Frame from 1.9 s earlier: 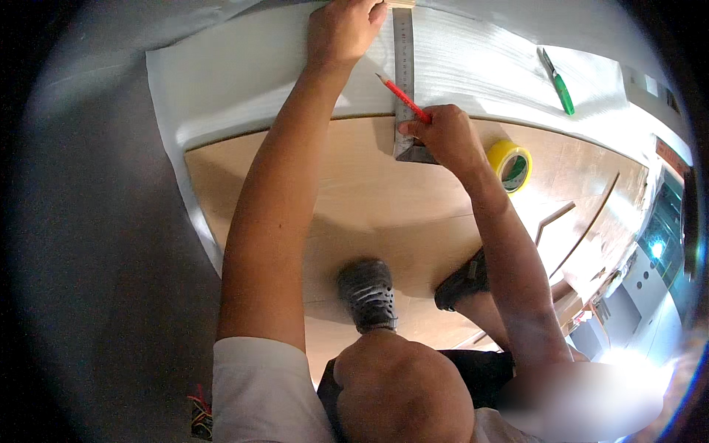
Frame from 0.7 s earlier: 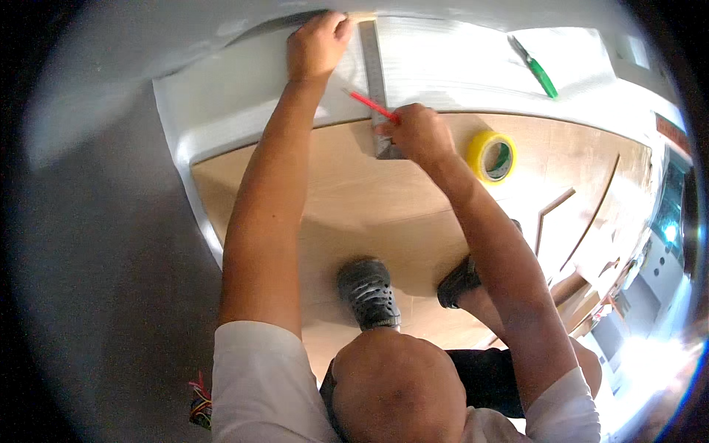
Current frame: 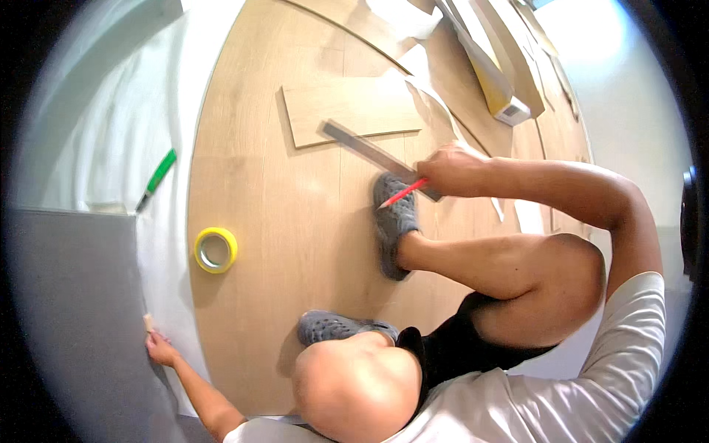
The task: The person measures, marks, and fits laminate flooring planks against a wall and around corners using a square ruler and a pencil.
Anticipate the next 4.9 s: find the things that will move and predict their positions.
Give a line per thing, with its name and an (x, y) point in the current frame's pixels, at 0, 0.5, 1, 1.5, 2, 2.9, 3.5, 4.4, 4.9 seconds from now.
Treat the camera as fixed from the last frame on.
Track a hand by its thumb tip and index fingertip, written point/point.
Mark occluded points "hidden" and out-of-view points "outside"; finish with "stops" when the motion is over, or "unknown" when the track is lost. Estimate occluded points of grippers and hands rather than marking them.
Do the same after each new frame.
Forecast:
metal square ruler: (374, 154) (398, 130) (389, 120) (395, 121) (395, 121) (396, 121) (396, 121) (390, 126) (395, 121)
red pencil: (403, 193) (401, 144) (393, 149) (406, 165) (409, 168) (408, 167) (408, 166) (409, 169) (401, 85)
left hand: (152, 330)/(156, 332) (165, 326)/(164, 321) (351, 134)/(359, 118) (384, 121)/(384, 102) stops
right hand: (428, 184)/(432, 176) (408, 151)/(412, 154) (402, 149)/(403, 147) (409, 154)/(407, 147) (409, 153)/(406, 144) (408, 153)/(404, 140) (408, 153)/(402, 141) (408, 157)/(404, 143) (413, 98)/(403, 93)

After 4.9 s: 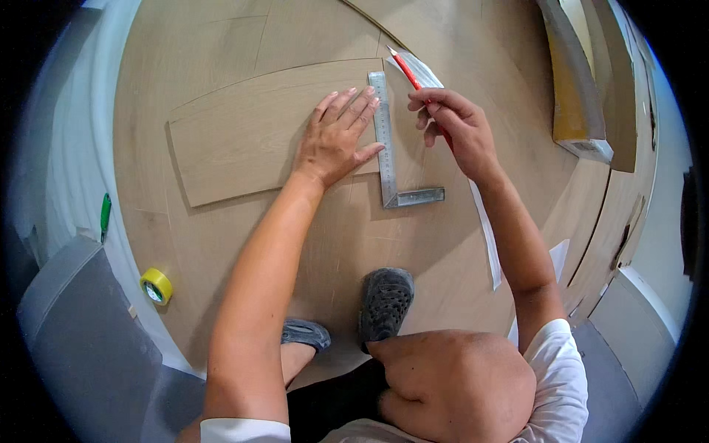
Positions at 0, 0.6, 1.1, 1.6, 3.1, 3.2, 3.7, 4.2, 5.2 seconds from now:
metal square ruler: (384, 150) (386, 149) (386, 150) (385, 150) (411, 266) stops
red pencil: (411, 78) (425, 55) (414, 52) (412, 49) (480, 51) (485, 57) (471, 77) (462, 69) (506, 113)
short laminate plank: (275, 133) (275, 132) (276, 133) (276, 132) (282, 129) (283, 128) (263, 165) (262, 186) (259, 141)
long laminate plank: (471, 50) (471, 50) (471, 50) (471, 50) (428, 19) (434, 32) (415, 55) (407, 73) (427, 96)
left hand: (380, 146)/(377, 102) (379, 149)/(380, 100) (379, 149)/(379, 102) (381, 149)/(379, 102) (337, 172)/(333, 138) (333, 178)/(333, 145) (303, 216)/(305, 192) (295, 234)/(297, 217) (437, 176)/(421, 184)
right hand: (430, 111)/(413, 94) (419, 52)/(407, 55) (397, 54)/(400, 52) (401, 55)/(408, 52) (478, 49)/(488, 47) (481, 55)/(488, 54) (466, 79)/(473, 86) (452, 63)/(459, 82) (489, 105)/(498, 123)

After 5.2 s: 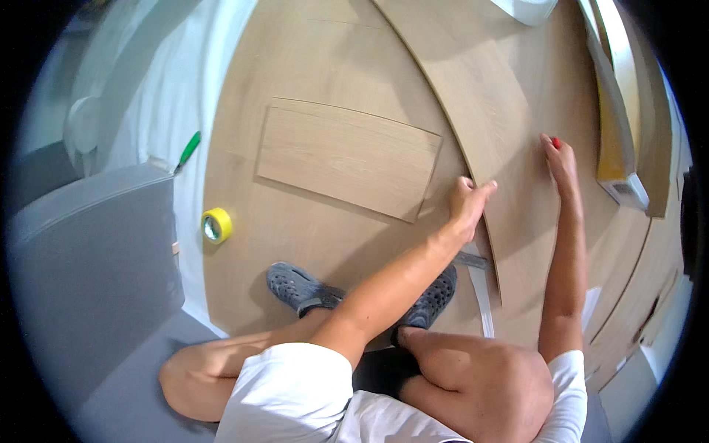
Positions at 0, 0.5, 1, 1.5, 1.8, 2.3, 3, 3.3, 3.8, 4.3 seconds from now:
red pencil: (556, 143) (543, 208) (532, 202) (528, 194) (550, 239) (511, 307) stops
long laminate plank: (493, 116) (458, 119) (393, 173) (406, 187) (394, 190) (377, 192) (375, 185) (375, 185) (376, 185) (402, 188)
left hand: (493, 183)/(480, 190) (395, 95)/(412, 106) (279, 166)/(292, 159) (295, 191)/(305, 193) (296, 196)/(308, 198) (304, 195)/(317, 213) (265, 117)/(261, 106) (268, 120)/(264, 111) (268, 118)/(263, 112) (260, 119)/(256, 113)
right hand: (542, 134)/(549, 152) (532, 189)/(543, 207) (518, 191)/(533, 197) (517, 184)/(529, 190) (549, 229)/(548, 232) (538, 283)/(530, 285) stops

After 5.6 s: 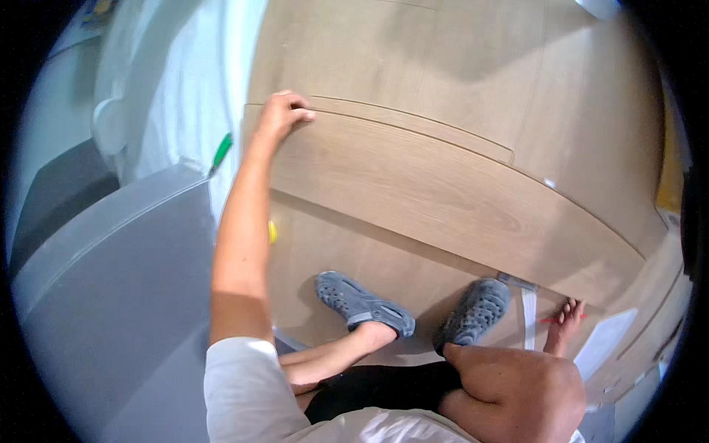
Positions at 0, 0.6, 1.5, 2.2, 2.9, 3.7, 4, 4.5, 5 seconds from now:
red pencil: (559, 318) (571, 284) (475, 132) (318, 111) (568, 218) (543, 279) (553, 282) stops
long laminate plank: (443, 199) (452, 201) (418, 194) (409, 192) (457, 196) (465, 184) (466, 193) (483, 213) (490, 241)
left hand: (312, 117)/(307, 110) (302, 119)/(297, 112) (315, 119)/(307, 111) (319, 119)/(310, 110) (336, 119)/(330, 109) (349, 149)/(342, 127) (396, 169)/(391, 139) (438, 157)/(431, 123) unknown
right hand: (584, 301)/(577, 298) (579, 271)/(590, 250) (434, 121)/(456, 127) (351, 111)/(343, 107) (580, 248)/(582, 230) (537, 290)/(545, 284) (547, 292)/(554, 288) stops

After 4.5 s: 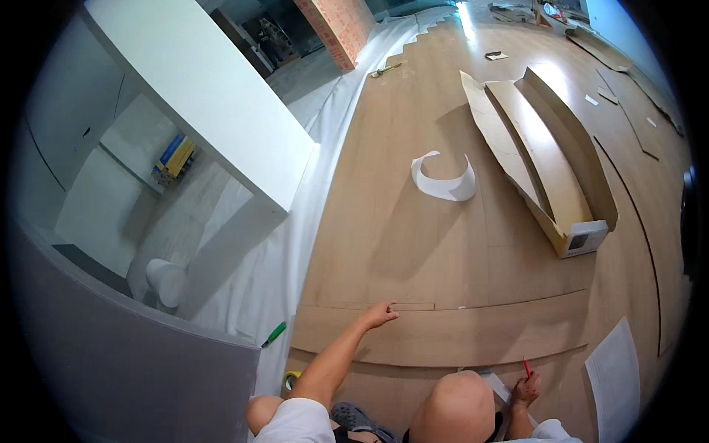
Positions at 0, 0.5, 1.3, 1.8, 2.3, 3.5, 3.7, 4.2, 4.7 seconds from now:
left hand: (398, 315)/(394, 302) (344, 214)/(340, 204) outside (199, 338)/(160, 344) (340, 255)/(334, 227) (334, 361)/(334, 353) (339, 359)/(339, 351) (346, 363)/(346, 356) (348, 362)/(348, 355)
right hand: (527, 378)/(533, 373) (528, 380)/(533, 375) (523, 354)/(530, 351) (519, 369)/(529, 366) (526, 377)/(535, 376) stops

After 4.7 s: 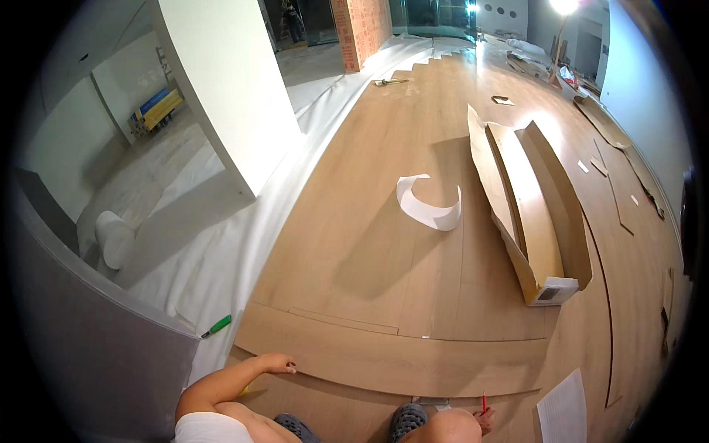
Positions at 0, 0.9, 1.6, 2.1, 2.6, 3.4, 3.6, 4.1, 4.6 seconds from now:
left hand: (295, 373)/(295, 365) (318, 303)/(315, 283) (327, 328)/(328, 311) (326, 331)/(328, 314) (323, 333)/(323, 319) (321, 329)/(320, 317) (320, 328)/(320, 315) (321, 323)/(321, 310) (328, 323)/(328, 309)

